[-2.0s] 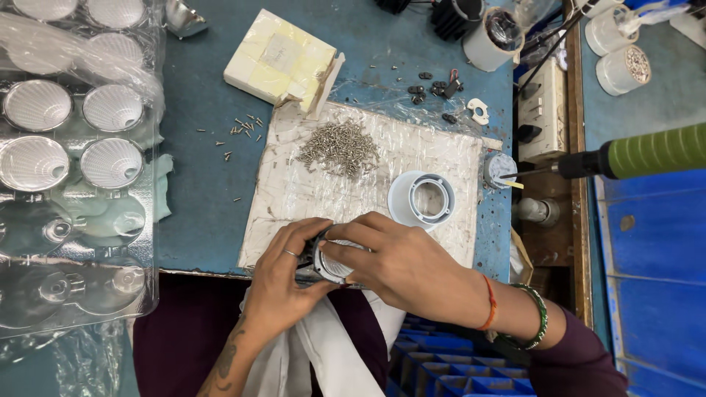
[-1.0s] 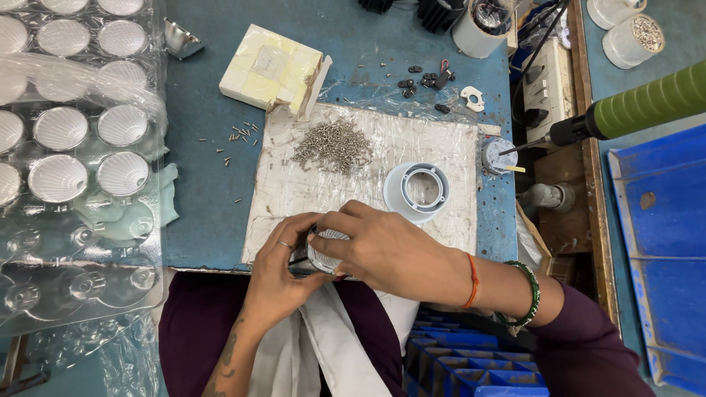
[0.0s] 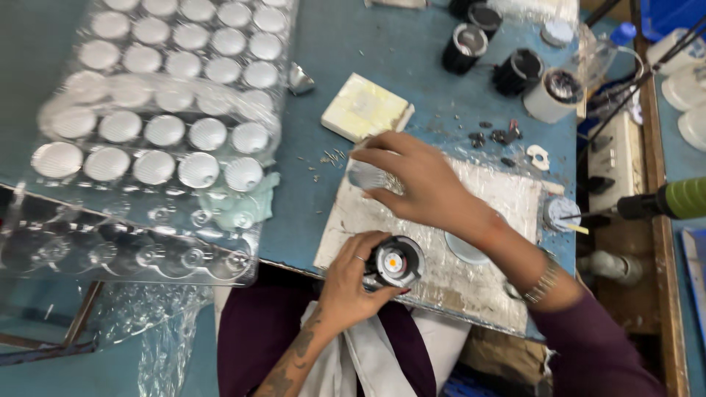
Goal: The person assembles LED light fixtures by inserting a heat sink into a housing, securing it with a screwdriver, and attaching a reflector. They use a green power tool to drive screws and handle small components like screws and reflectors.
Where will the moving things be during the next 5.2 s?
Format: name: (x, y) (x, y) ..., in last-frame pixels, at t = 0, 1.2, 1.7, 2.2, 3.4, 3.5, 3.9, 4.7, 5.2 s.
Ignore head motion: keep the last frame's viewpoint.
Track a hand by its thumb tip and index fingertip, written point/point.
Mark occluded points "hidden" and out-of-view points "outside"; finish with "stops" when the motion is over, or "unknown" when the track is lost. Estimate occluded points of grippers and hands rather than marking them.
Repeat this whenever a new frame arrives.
silver ribbed reflector cone: (368, 171) (303, 121) stops
silver ribbed reflector cone: (300, 79) (332, 100) (408, 268) (408, 263) (410, 263) (410, 262) (412, 262) (405, 265) (405, 265)
right hand: (370, 197)/(356, 155) (330, 119)/(316, 82) (429, 289)/(394, 247) (417, 283)/(393, 251) (426, 283)/(395, 249) (429, 283)/(396, 247) (429, 283)/(399, 245) (420, 287)/(392, 254) (415, 290)/(395, 249)

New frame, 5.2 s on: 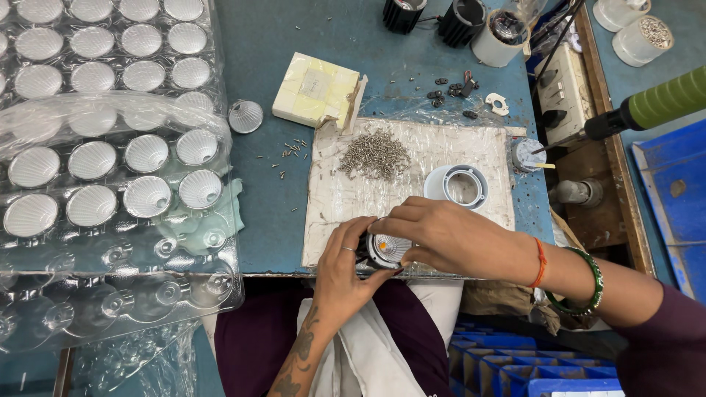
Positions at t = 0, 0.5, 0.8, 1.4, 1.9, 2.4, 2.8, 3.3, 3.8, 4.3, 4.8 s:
right hand: (407, 268)/(377, 231) (409, 268)/(401, 248) (409, 266)/(377, 236) (417, 254)/(379, 232) (418, 262)/(381, 238) (417, 260)/(379, 243) (412, 262)/(376, 240) (406, 270)/(375, 235) (386, 264)/(377, 223) (404, 263)/(371, 238) (410, 251)/(373, 230)

